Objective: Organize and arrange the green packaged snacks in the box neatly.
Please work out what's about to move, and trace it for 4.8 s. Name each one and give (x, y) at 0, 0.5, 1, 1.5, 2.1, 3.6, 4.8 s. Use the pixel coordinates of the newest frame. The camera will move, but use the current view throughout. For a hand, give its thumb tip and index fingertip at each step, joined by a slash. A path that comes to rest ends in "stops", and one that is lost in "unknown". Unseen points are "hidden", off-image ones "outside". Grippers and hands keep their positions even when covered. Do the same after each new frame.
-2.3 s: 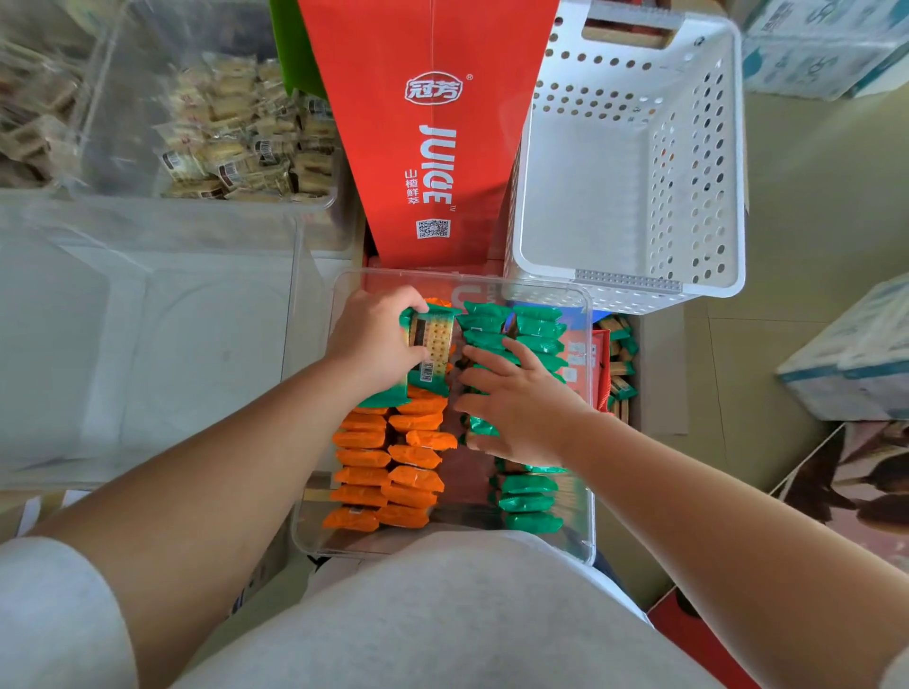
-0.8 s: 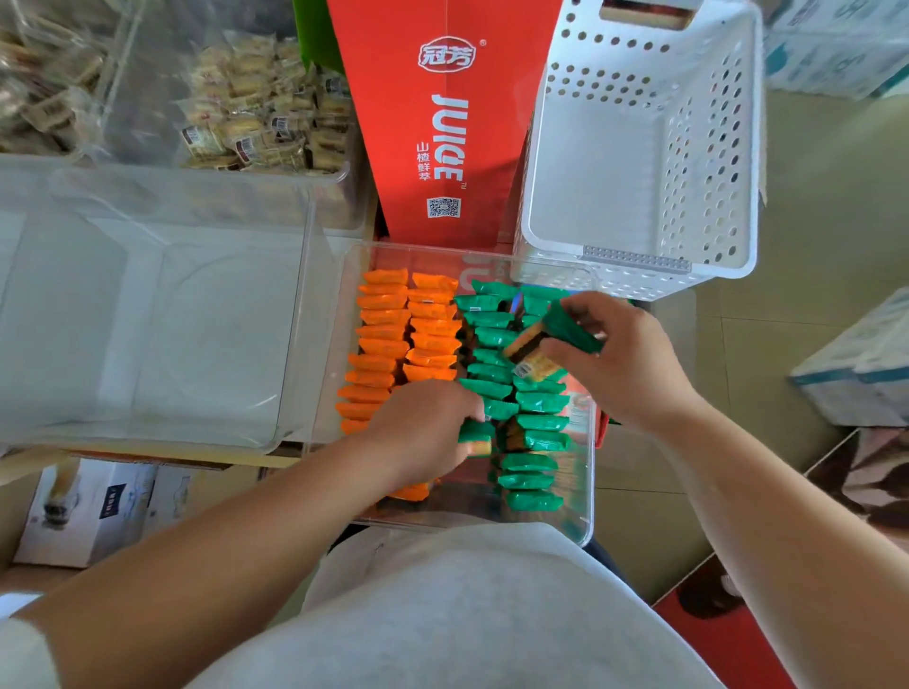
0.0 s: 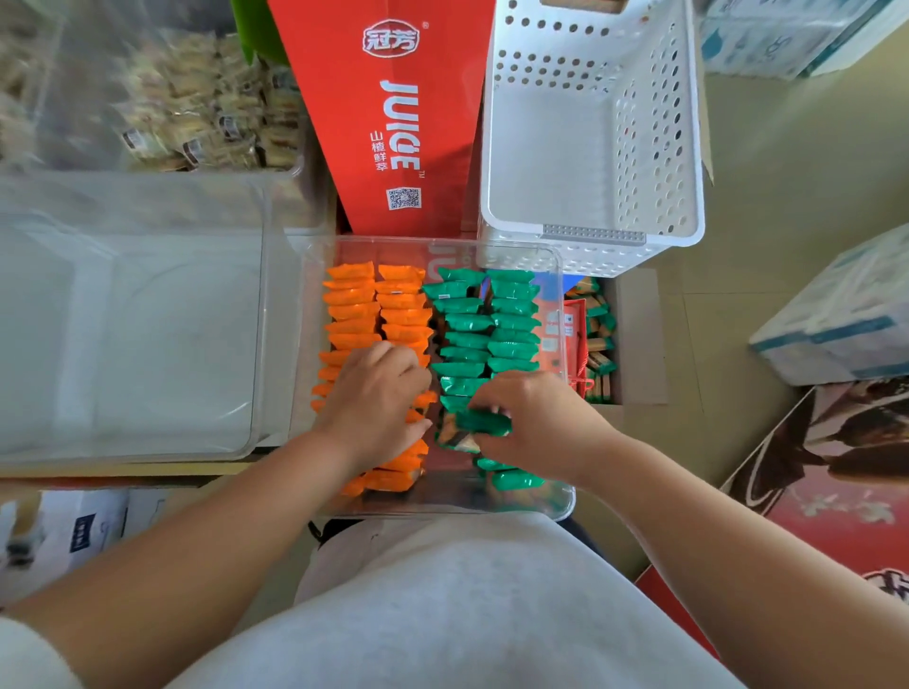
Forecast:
green cracker packet: (477, 426) (461, 402) hidden hidden hidden hidden hidden
left hand: (423, 430)/(413, 398) (438, 387)/(429, 344) (446, 322)/(439, 295) (464, 283)/(461, 291) (456, 249)/(466, 287) (470, 459)/(456, 427) (430, 412)/(405, 412)
right hand: (479, 436)/(474, 414) (450, 446)/(473, 424) (510, 458)/(500, 448) (535, 354)/(569, 292) (546, 350)/(569, 293) (491, 415)/(475, 369) (474, 422)/(448, 389)

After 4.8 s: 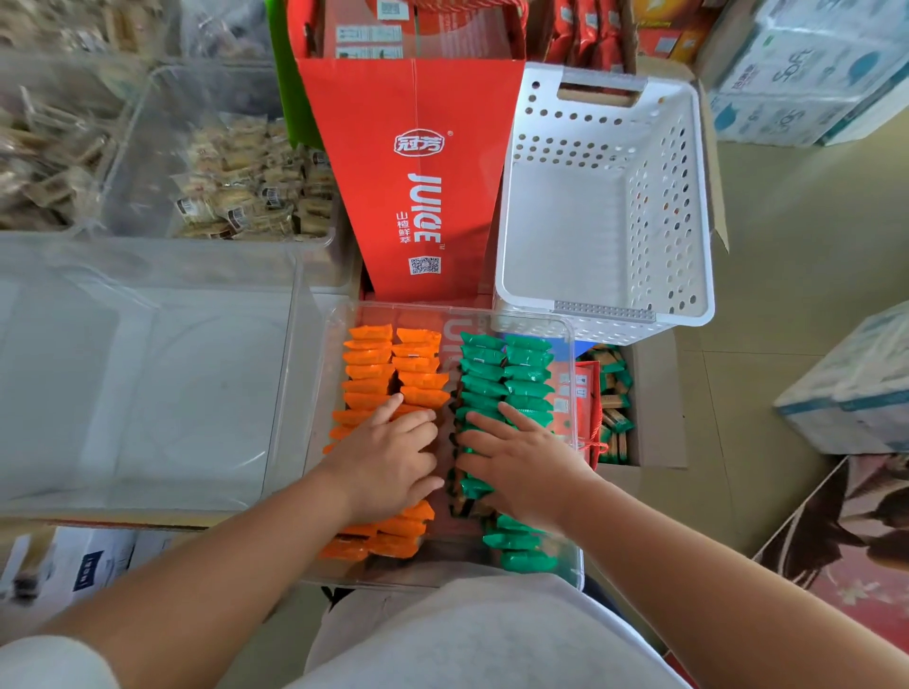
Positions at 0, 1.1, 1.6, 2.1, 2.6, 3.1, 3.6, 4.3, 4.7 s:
first bunch of green cracker packets: (476, 463) (476, 463) (476, 463) (476, 463) (476, 463) (476, 463) (476, 463) (493, 477) (477, 467)
left hand: (437, 478)/(412, 475) (437, 475)/(430, 469) (436, 497)/(419, 499) (455, 510)/(447, 464) (470, 510)/(450, 475) (523, 579)/(521, 511) (467, 517)/(464, 443) (483, 515)/(488, 433) (482, 506)/(469, 422)
right hand: (481, 490)/(456, 454) (480, 490)/(450, 449) (479, 493)/(451, 451) (479, 495)/(449, 450) (544, 512)/(543, 458) (555, 535)/(542, 482) (550, 532)/(540, 483) (549, 531)/(544, 487) (546, 505)/(542, 476)

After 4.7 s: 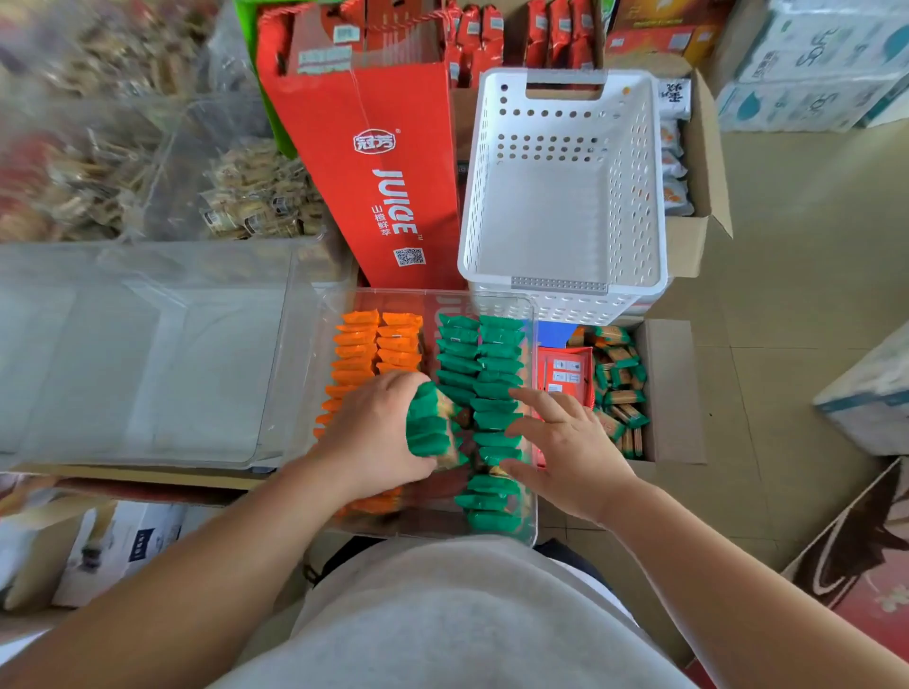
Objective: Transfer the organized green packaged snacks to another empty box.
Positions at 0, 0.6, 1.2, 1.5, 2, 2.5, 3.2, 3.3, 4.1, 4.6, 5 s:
first bunch of green cracker packets: (433, 422) (195, 353) (140, 373) (222, 392) (251, 419) (244, 423) stops
left hand: (441, 459)/(432, 385) (176, 403)/(191, 326) (147, 414)/(163, 357) (214, 421)/(236, 372) (253, 443)/(277, 395) (253, 407)/(262, 396) (252, 396)/(262, 386) (253, 392)/(261, 396) (348, 351)/(345, 321) (459, 416)/(464, 339) (463, 423)/(467, 353)
right hand: (502, 461)/(508, 440) (251, 414)/(263, 348) (154, 420)/(195, 334) (264, 369)/(296, 323) (264, 382)/(285, 343) (266, 384)/(289, 346) (266, 383)/(288, 345) (265, 382)/(287, 344) (505, 385)/(530, 353) (506, 427)/(524, 362) (505, 423)/(519, 364)

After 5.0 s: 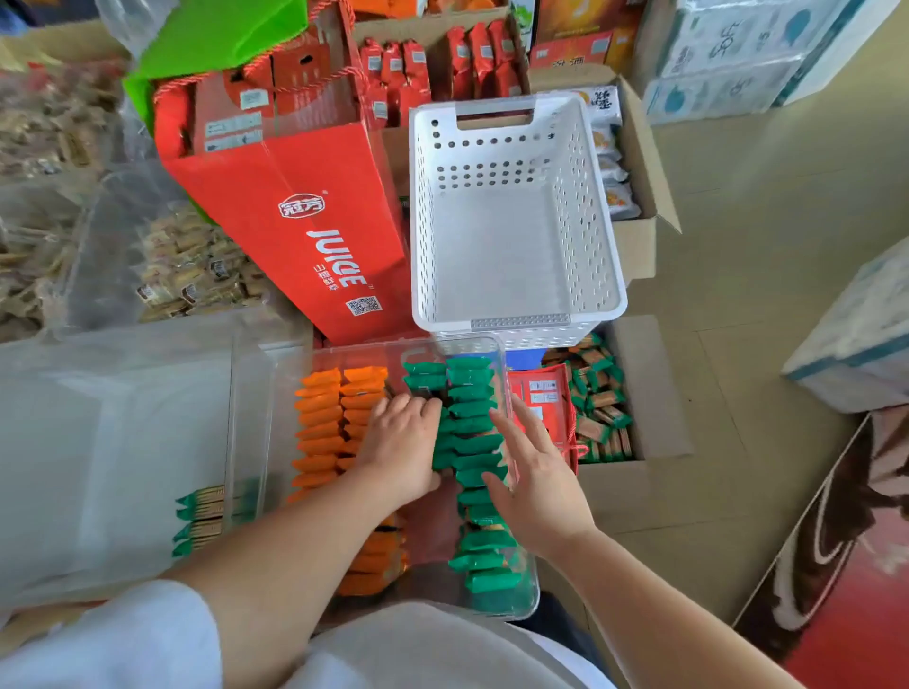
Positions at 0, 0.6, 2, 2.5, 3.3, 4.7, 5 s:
second bunch of green cracker packets: (442, 433) (380, 436) (219, 449) (229, 457) (229, 454) (211, 462) (211, 462)
third bunch of green cracker packets: (425, 376) (425, 376) (425, 376) (425, 376) (425, 376) (426, 409) (404, 481)
fourth bunch of green cracker packets: (487, 558) (487, 558) (487, 558) (487, 558) (487, 558) (487, 558) (472, 543)
left hand: (444, 475)/(437, 399) (392, 478)/(365, 395) (215, 481)/(216, 432) (215, 431)/(224, 435) (225, 423)/(236, 406) (432, 421)/(420, 398) (411, 492)/(396, 474)
right hand: (486, 472)/(491, 408) (476, 472)/(490, 410) (224, 492)/(243, 457) (222, 491)/(241, 458) (217, 487)/(252, 444) (508, 569)/(503, 541) (495, 580)/(502, 536)

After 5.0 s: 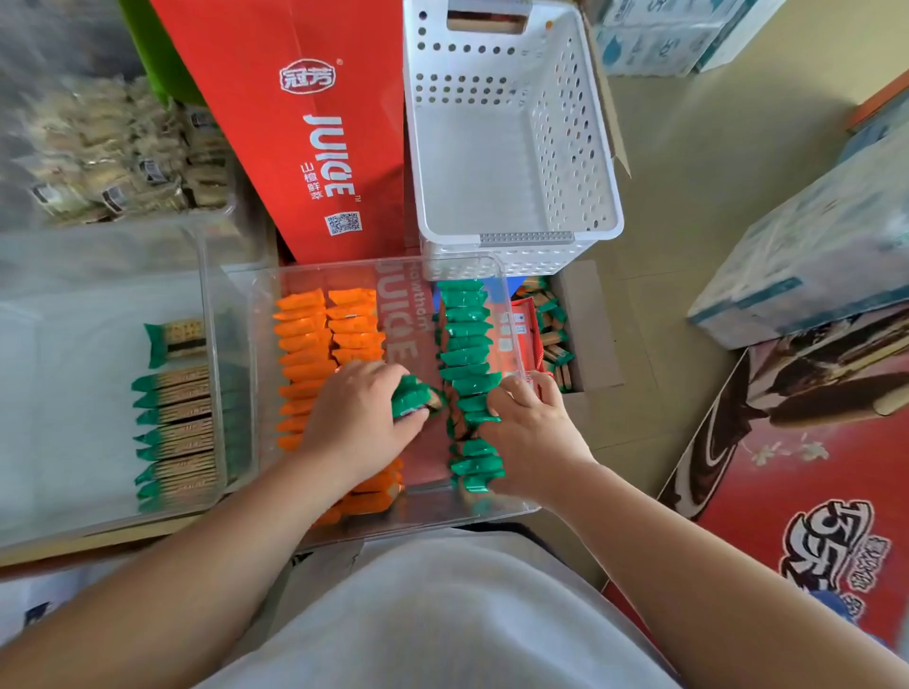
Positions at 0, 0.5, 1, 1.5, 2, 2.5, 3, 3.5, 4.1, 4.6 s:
third bunch of green cracker packets: (415, 398) (393, 408) (361, 412) (102, 356) (134, 303) (181, 326) (163, 308) (187, 341) (176, 354) (176, 354)
fourth bunch of green cracker packets: (476, 455) (474, 458) (481, 447) (321, 379) (190, 374) (148, 389) (153, 388) (160, 396) (120, 280) (151, 292)
left hand: (422, 408)/(404, 392) (398, 416)/(383, 392) (367, 414)/(351, 393) (94, 362)/(68, 341) (129, 309)/(112, 299) (175, 350)/(168, 333) (160, 320)/(167, 315) (186, 331)/(208, 323) (91, 287)/(133, 274) (160, 322)/(132, 275)
right hand: (499, 484)/(502, 447) (491, 487)/(501, 444) (485, 480)/(497, 427) (332, 395)/(353, 351) (189, 377)/(240, 368) (143, 391)/(194, 371) (143, 388)/(200, 372) (160, 412)/(200, 361) (110, 308)/(137, 250) (174, 309)/(167, 261)

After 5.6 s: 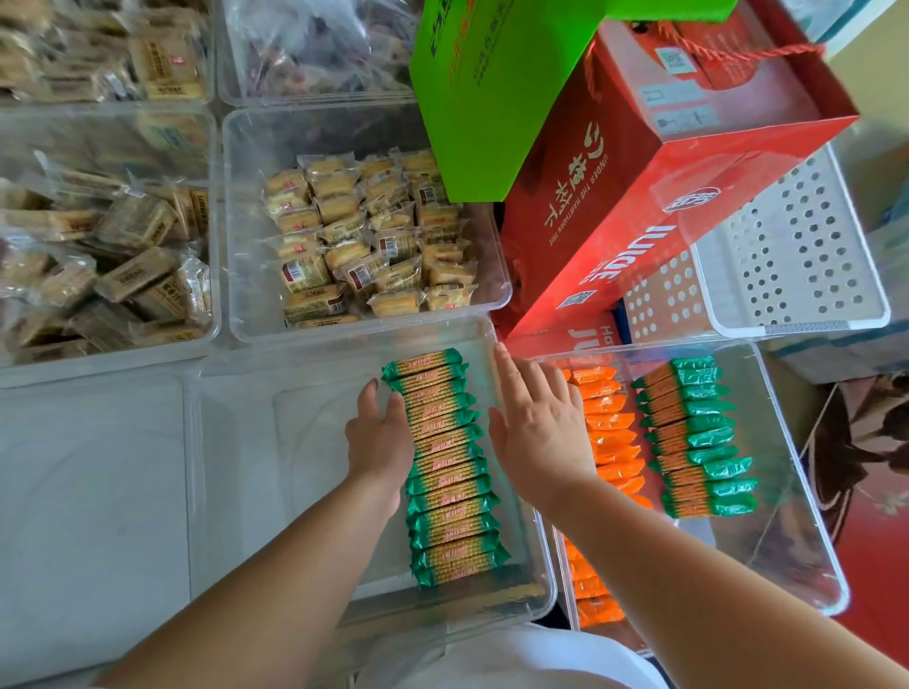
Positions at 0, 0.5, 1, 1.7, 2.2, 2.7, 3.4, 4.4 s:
fifth bunch of green cracker packets: (706, 470) (706, 470) (706, 470) (713, 485) (759, 506) (616, 532) (478, 522) (470, 538)
left hand: (388, 390)/(376, 378) (420, 414)/(393, 394) (613, 481)/(547, 427) (599, 531)/(537, 475) (794, 620)/(699, 463) (626, 619)/(604, 457) (482, 575)/(470, 471) (444, 509)/(456, 488)
right hand: (496, 412)/(506, 346) (529, 409)/(545, 352) (737, 546)/(722, 456) (734, 526)/(702, 440) (813, 570)/(770, 464) (664, 642)/(637, 480) (541, 522)/(544, 449) (541, 518)/(532, 454)

